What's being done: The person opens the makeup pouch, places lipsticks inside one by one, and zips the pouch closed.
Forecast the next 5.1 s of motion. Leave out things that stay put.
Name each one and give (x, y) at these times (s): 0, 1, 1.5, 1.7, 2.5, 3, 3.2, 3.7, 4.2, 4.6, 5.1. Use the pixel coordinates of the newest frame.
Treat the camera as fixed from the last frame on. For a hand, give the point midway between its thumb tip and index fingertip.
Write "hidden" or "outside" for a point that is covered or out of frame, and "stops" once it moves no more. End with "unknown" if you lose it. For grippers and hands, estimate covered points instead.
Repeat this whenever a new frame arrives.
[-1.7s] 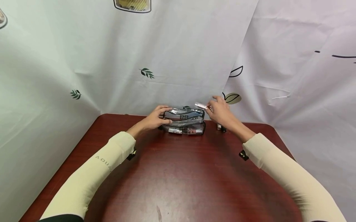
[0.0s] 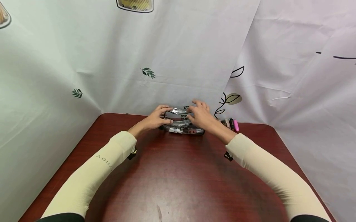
hot pink lipstick: (236, 126) (236, 126) (236, 126) (236, 126) (236, 126) (236, 126) (236, 124) (236, 125) (237, 125) (238, 123) (237, 117)
right hand: (185, 115) (193, 111) (205, 110) (210, 110) (235, 116) (237, 126) (238, 130) (238, 132) (241, 132) (245, 129) (243, 125)

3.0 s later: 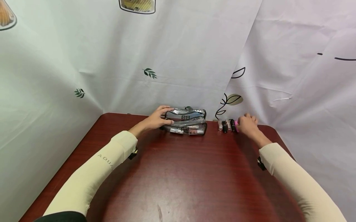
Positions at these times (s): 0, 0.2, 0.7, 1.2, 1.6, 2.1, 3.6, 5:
hot pink lipstick: (237, 125) (237, 125) (237, 125) (238, 125) (239, 123) (238, 118) (199, 108) (183, 129)
right hand: (237, 126) (239, 130) (239, 133) (242, 133) (246, 130) (244, 126) (203, 109) (191, 112)

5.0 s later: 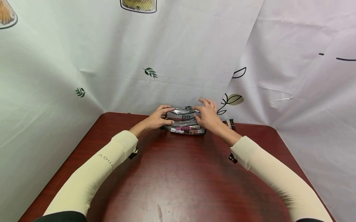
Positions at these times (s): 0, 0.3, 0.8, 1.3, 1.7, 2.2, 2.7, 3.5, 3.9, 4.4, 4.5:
black lipstick with metallic band: (233, 125) (233, 125) (233, 125) (233, 125) (233, 125) (232, 125) (232, 125) (234, 124) (237, 121) (234, 116) (232, 114)
right hand: (191, 112) (194, 112) (209, 111) (226, 112) (229, 115) (235, 127) (235, 129) (240, 132) (242, 127) (239, 120) (237, 118)

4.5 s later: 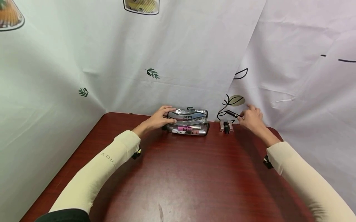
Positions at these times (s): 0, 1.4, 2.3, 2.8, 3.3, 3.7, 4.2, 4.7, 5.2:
black lipstick with metallic band: (234, 115) (198, 111) hidden hidden hidden hidden hidden hidden hidden
right hand: (239, 119) (202, 113) (191, 116) (196, 115) (205, 114) (212, 117) (219, 120) (224, 122) (229, 125)

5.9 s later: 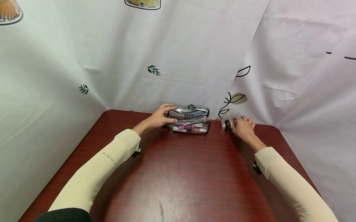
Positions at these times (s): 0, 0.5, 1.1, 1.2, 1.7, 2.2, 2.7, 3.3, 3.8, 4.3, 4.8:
slim blush-white lip gloss tube: (232, 124) (232, 124) (233, 123) (233, 123) (234, 121) (232, 115) (225, 111) (217, 109) (213, 106) (202, 106) (192, 110)
right hand: (233, 128) (235, 130) (237, 132) (238, 132) (239, 126) (237, 119) (227, 114) (219, 112) (216, 109) (205, 108) (194, 111)

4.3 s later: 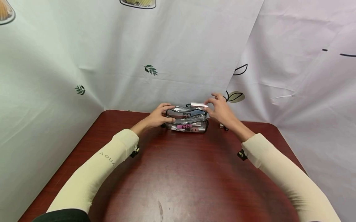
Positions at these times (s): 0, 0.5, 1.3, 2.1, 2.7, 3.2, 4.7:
slim blush-white lip gloss tube: (199, 105) (190, 109) (187, 112) hidden hidden hidden hidden
right hand: (202, 107) (192, 110) (189, 113) (190, 112) (201, 108) (215, 110) (228, 130)

